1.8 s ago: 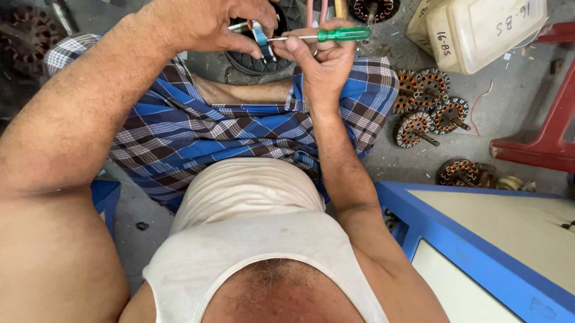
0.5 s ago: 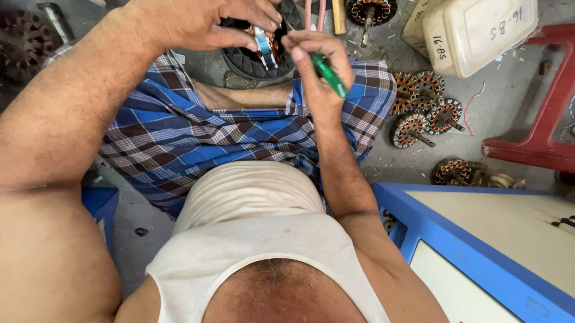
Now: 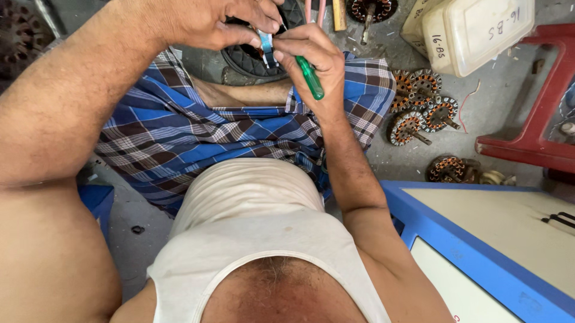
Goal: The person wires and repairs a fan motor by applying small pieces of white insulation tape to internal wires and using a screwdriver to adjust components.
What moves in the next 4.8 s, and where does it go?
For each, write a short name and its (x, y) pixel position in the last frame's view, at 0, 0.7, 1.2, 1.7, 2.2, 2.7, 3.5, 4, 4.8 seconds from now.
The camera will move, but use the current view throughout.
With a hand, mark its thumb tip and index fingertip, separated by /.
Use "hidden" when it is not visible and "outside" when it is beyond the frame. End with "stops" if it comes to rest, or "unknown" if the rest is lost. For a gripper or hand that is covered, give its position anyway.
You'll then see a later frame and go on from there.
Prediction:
fan motor stator with blue rim and steel shaft: (266, 41) (259, 29) (263, 41) (263, 41) (263, 39) (263, 41) (266, 45) (261, 38) (262, 25)
green-handled screwdriver: (302, 61) (310, 45) (325, 41) (324, 47) (321, 59) (322, 61) (305, 58) (300, 43) (333, 35)
left hand: (255, 47)/(267, 30) (250, 54)/(237, 23) (261, 68)/(263, 36) (266, 69)/(276, 36) (267, 66)/(278, 34) (255, 49)/(276, 29) (253, 53)/(271, 30) (256, 53)/(264, 15) (251, 50)/outside
right hand: (274, 53)/(274, 45) (288, 36)/(289, 21) (302, 39)/(317, 28) (299, 48)/(325, 34) (296, 53)/(321, 48) (304, 49)/(307, 46) (277, 52)/(279, 44) (272, 43)/(275, 41) (312, 33)/(309, 22)

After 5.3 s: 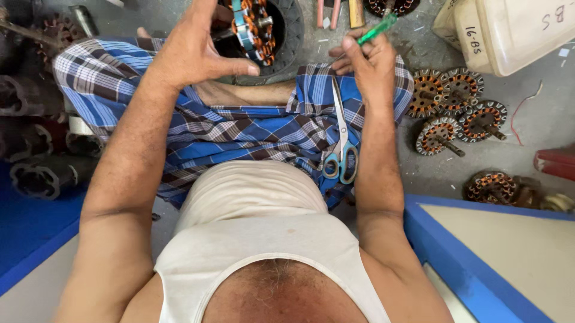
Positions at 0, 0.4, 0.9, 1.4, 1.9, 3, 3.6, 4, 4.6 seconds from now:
fan motor stator with blue rim and steel shaft: (252, 27) (247, 20) (243, 17) (239, 10) (244, 9) (239, 12) (236, 8) (238, 11) (236, 12)
green-handled screwdriver: (363, 39) (364, 37) (366, 42) (301, 49) (290, 59) (302, 47) (322, 32) (295, 19) outside
left hand: (252, 74)/outside (255, 71)/outside (245, 57)/outside (239, 36)/outside (243, 31)/outside (237, 34)/outside (248, 55)/(219, 1) (254, 56)/(227, 25) (252, 55)/(221, 30)
right hand: (346, 38)/(348, 33) (350, 38)/(360, 25) (339, 43)/(355, 29) (269, 42)/(288, 30) (259, 42)/(272, 37) (266, 32)/(281, 34) (278, 27)/(298, 20) (257, 16)/outside (258, 6)/outside

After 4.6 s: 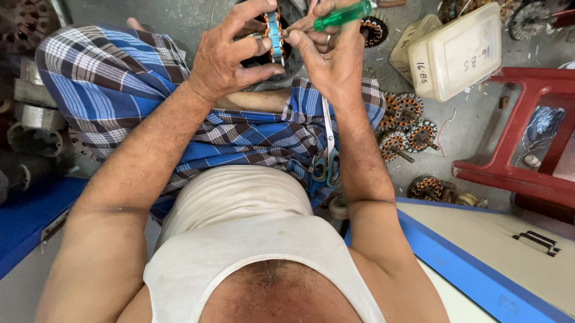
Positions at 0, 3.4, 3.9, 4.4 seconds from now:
fan motor stator with blue rim and steel shaft: (274, 33) (275, 47) stops
green-handled screwdriver: (322, 22) (314, 71) stops
left hand: (280, 72)/(260, 47) (242, 55)/(241, 40) (240, 53)/(240, 39) (239, 68)/(240, 55)

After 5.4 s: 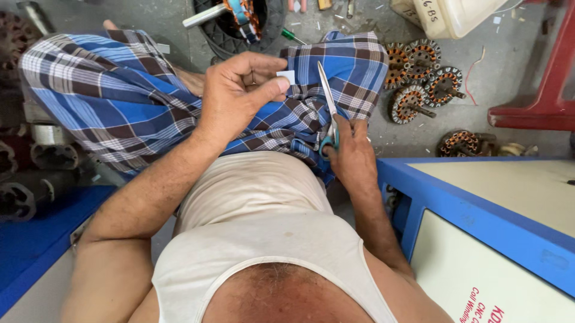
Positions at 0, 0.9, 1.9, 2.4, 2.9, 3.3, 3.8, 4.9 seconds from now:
blue-handled scissors: (333, 115) (324, 105) (321, 105) (320, 104) (326, 103) (321, 103) (319, 102) (314, 138)
small white insulation piece: (286, 78) (326, 53) (322, 51) (320, 51) (312, 49) (316, 54) (315, 54) (282, 69)
left hand: (284, 82)/(284, 65) (324, 54)/(324, 39) (320, 55)/(320, 39) (318, 54)/(317, 39) (316, 48)/(318, 31) (316, 54)/(316, 43) (315, 54)/(314, 43) (276, 70)/(276, 60)
right hand: (325, 149)/(336, 115) (305, 162)/(322, 113) (302, 159)/(319, 113) (299, 158)/(319, 112) (310, 158)/(325, 107) (306, 159)/(319, 109) (303, 157)/(319, 110) (296, 77)/(298, 53)

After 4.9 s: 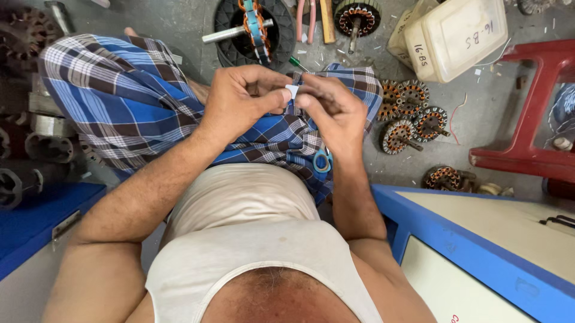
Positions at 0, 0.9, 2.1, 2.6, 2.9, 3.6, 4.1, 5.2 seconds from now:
fan motor stator with blue rim and steel shaft: (254, 28) (254, 28) (254, 28) (254, 28) (254, 28) (254, 28) (269, 26) (271, 31)
small white insulation piece: (291, 92) (272, 95) (272, 96) (271, 99) (274, 100) (278, 80) (283, 37) (277, 38)
left hand: (286, 92)/(287, 83) (263, 95)/(266, 87) (267, 104)/(266, 98) (267, 104)/(268, 94) (269, 106)/(267, 95) (270, 88)/(271, 79) (262, 47)/outside (261, 41)/(265, 5)
right hand: (303, 100)/(307, 79) (275, 100)/(277, 87) (275, 101)/(278, 79) (278, 103)/(277, 94) (277, 106)/(279, 93) (280, 91)/(283, 71) (286, 48)/(288, 31) (281, 47)/(283, 41)

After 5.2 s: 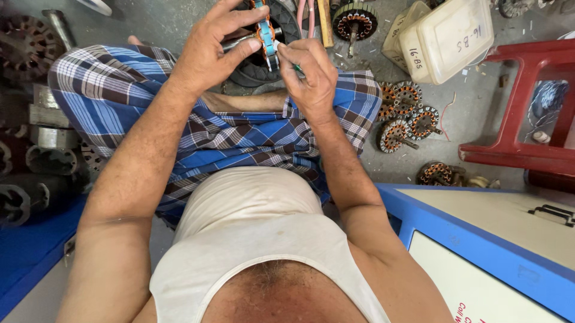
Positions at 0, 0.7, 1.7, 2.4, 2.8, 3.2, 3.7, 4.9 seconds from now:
left hand: (260, 48)/(263, 12) (263, 50)/(264, 14) (267, 53)/(270, 16) (270, 54)/(270, 16) (271, 54)/(272, 17) (273, 53)/(274, 17) (266, 67)/(263, 15) (258, 53)/(254, 45)

